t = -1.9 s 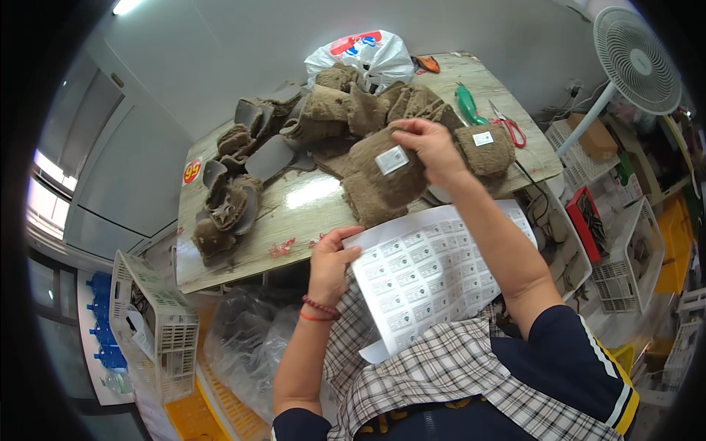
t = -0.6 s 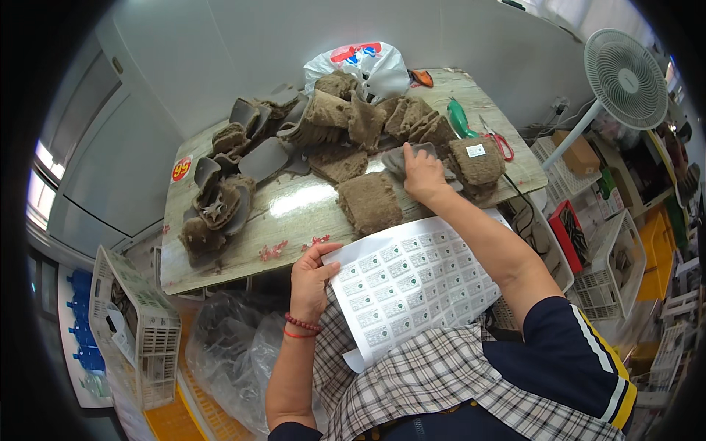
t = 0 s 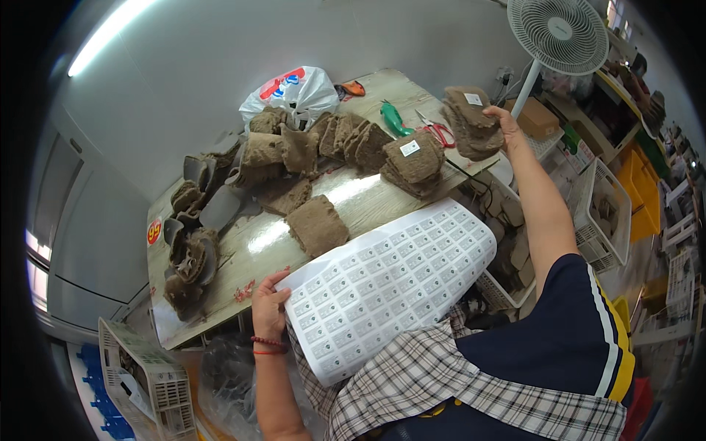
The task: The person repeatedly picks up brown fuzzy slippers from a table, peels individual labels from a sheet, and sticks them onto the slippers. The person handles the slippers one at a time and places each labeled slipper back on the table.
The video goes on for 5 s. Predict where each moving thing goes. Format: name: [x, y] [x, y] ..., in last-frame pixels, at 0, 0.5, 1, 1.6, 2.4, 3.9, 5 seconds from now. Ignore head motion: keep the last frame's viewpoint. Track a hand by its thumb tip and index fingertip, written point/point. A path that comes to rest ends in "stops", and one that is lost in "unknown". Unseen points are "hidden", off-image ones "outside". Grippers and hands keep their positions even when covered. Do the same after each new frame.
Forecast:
white sheet of labels: [384, 287] [395, 283] [361, 308] [337, 325] [328, 323] [340, 343] [331, 345]
stack of gray-backed fuzzy slipper pieces: [472, 122] [486, 144] [452, 150] stops
left hand: [288, 292]/[285, 274] [279, 296]/[277, 278] [271, 308]/[265, 288] [229, 363]/[213, 344] [227, 396]/[211, 377] [235, 381]/[235, 377] [342, 310]/[333, 308]
right hand: [481, 111]/[471, 112] [459, 126]/[464, 119] [394, 256]/[381, 227] [401, 240]/[394, 214] [432, 213]/[420, 198] [411, 256]/[405, 252] [383, 276]/[378, 262]

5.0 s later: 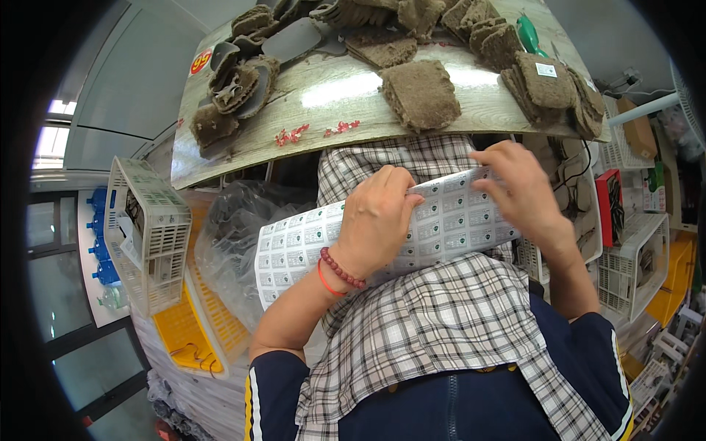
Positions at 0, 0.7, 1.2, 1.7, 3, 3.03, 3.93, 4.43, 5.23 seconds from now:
white sheet of labels: [386, 234] [362, 250] [368, 252] [362, 255] [391, 229] [386, 229] [371, 227] [376, 229] [367, 210]
small white label: hidden hidden hidden hidden hidden hidden [452, 165] [458, 163] [432, 91]
left hand: [419, 198]/[410, 191] [340, 227]/[332, 219] [296, 235]/[298, 229] [271, 252]/[278, 239] [370, 199]/[366, 201] [370, 197]/[367, 197] [419, 167]/[418, 168] [429, 162]/[426, 166] [437, 148]/[431, 148]
right hand: [479, 182]/[481, 164] [442, 214]/[454, 204] [454, 210]/[465, 200] [453, 204]/[462, 195] [485, 184]/[483, 175] [481, 185]/[478, 177] [472, 168]/[465, 151] [478, 165]/[476, 152] [438, 79]/[438, 82]

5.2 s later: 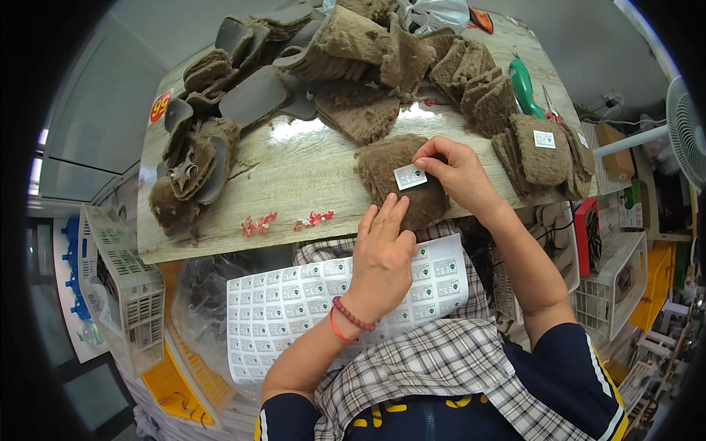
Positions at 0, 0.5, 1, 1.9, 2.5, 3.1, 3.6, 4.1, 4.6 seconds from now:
white sheet of labels: [344, 303] [344, 303] [344, 303] [344, 303] [347, 305] [348, 321] [350, 312] [336, 298] [336, 298]
brown fuzzy slipper piece: [400, 180] [400, 180] [400, 180] [401, 176] [495, 163] stops
small white label: [410, 176] [409, 178] [406, 178] [408, 174] [492, 154] stops
small white label: hidden hidden hidden hidden hidden [410, 250] [410, 251] [388, 165] [379, 170]
left hand: [412, 245]/[406, 245] [411, 245]/[405, 246] [409, 246]/[406, 246] [414, 241]/[409, 240] [408, 247]/[403, 247] [398, 248]/[399, 246] [388, 257]/[384, 254] [378, 232]/[376, 231] [379, 236]/[381, 235]
right hand: [418, 162]/[418, 161] [416, 164]/[420, 162] [415, 169]/[416, 153] [422, 160]/[430, 146] [496, 139]/[508, 117] [430, 253]/[426, 239] [431, 255]/[432, 252] [402, 157]/[402, 160] [386, 159]/[388, 163]

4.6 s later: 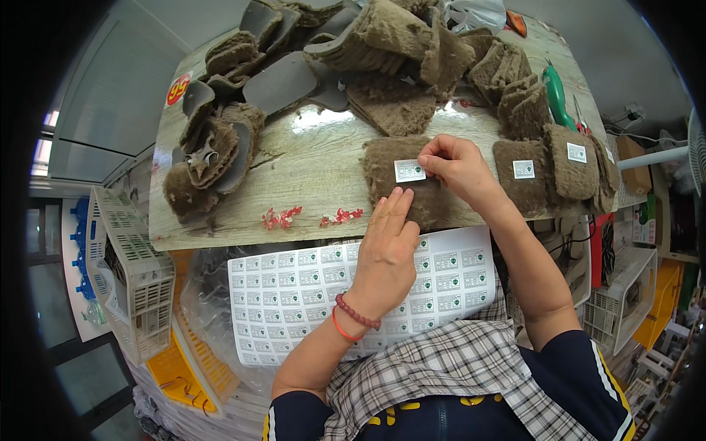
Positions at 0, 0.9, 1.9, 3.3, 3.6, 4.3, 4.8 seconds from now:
white sheet of labels: [362, 295] [362, 295] [362, 295] [372, 309] [361, 301] stops
brown fuzzy slipper piece: [405, 179] [405, 179] [396, 177] [518, 169] stops
small white label: [410, 170] [404, 174] [399, 168] [523, 158] stops
small white label: hidden hidden hidden [429, 256] [441, 200] [392, 169] [393, 170]
left hand: [408, 238]/[410, 238] [413, 238]/[409, 237] [410, 236]/[407, 237] [405, 251]/[403, 246] [402, 244]/[401, 242] [397, 235]/[397, 235] [396, 234]/[395, 233]
right hand: [420, 160]/[421, 163] [410, 172]/[422, 167] [410, 160]/[420, 150] [446, 260]/[449, 258] [456, 191]/[454, 192] [402, 158]/[404, 159] [400, 161]/[404, 160]

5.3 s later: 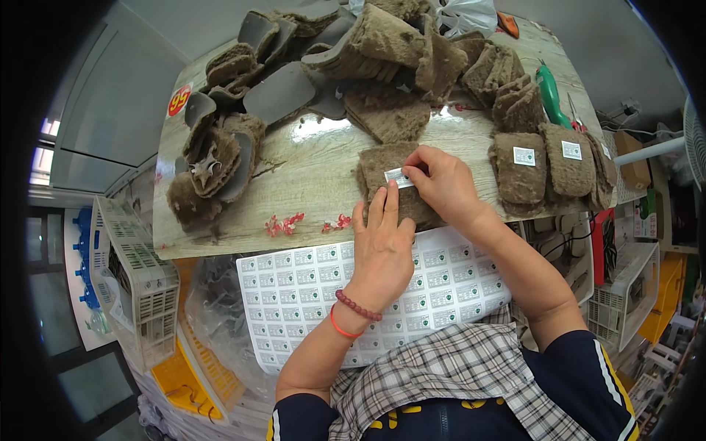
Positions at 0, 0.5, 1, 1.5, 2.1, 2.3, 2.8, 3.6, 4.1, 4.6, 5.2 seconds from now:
white sheet of labels: [373, 300] [373, 300] [373, 300] [373, 300] [373, 300] [373, 300] [373, 300] [399, 296] [400, 312] [394, 309] [386, 317]
brown fuzzy slipper piece: [396, 182] [396, 182] [396, 182] [396, 182] [396, 182] [396, 182] [387, 178] [517, 172] [510, 169] stops
small white label: [398, 178] [400, 173] [396, 171] [392, 173] [392, 173] [392, 173] [386, 171] [505, 161] stops
left hand: [404, 236]/[403, 235] [402, 237]/[401, 238] [403, 236]/[402, 237] [402, 234]/[398, 235] [398, 235]/[394, 237] [397, 236]/[394, 239] [400, 239]/[399, 240] [434, 240]/[427, 239] [415, 249]/[412, 246] [410, 250]/[410, 248] [415, 258]/[412, 253]
right hand: [406, 170]/[412, 168] [401, 182]/[413, 136] [419, 179]/[410, 155] [413, 194]/[422, 161] [413, 193]/[407, 167] [418, 176]/[423, 151] [395, 162]/[403, 152] [541, 157]/[548, 147] [466, 260]/[464, 249] [453, 260]/[454, 250] [448, 263]/[447, 258]

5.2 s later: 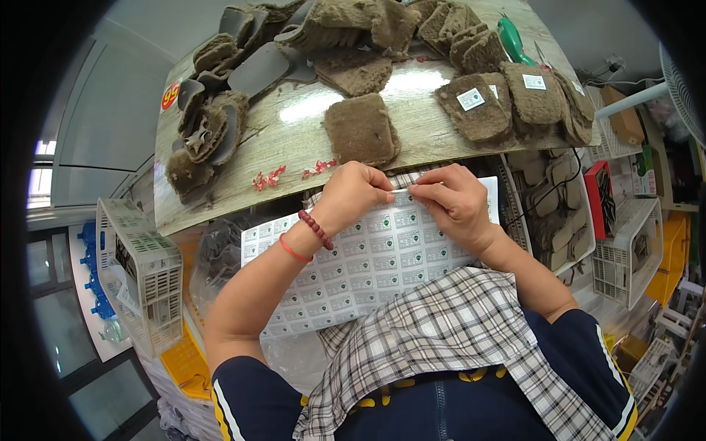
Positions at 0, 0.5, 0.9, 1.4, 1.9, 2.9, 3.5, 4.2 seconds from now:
white sheet of labels: [370, 259] [361, 251] [358, 247] [358, 247] [358, 247] [358, 247] [363, 248] [379, 246]
brown fuzzy slipper piece: [362, 130] [362, 130] [362, 130] [362, 130] [362, 130] [362, 130] [381, 118] [484, 101]
small white label: [404, 193] [410, 190] [370, 127] [371, 130] [367, 131] [365, 130] [382, 117] [485, 92]
left hand: [392, 198]/[390, 195] [375, 193]/[375, 193] [381, 183]/[380, 183] [380, 183]/[380, 185] [375, 184]/[378, 184] [378, 183]/[377, 182] [373, 189]/[371, 186] [380, 180]/[384, 165]
right hand: [423, 197]/[419, 190] [424, 181]/[424, 178] [373, 113]/[375, 114] [372, 117]/[375, 117] [371, 120]/[375, 120] [373, 120]/[385, 92] [403, 85]/[407, 84] [407, 186]/[405, 177]

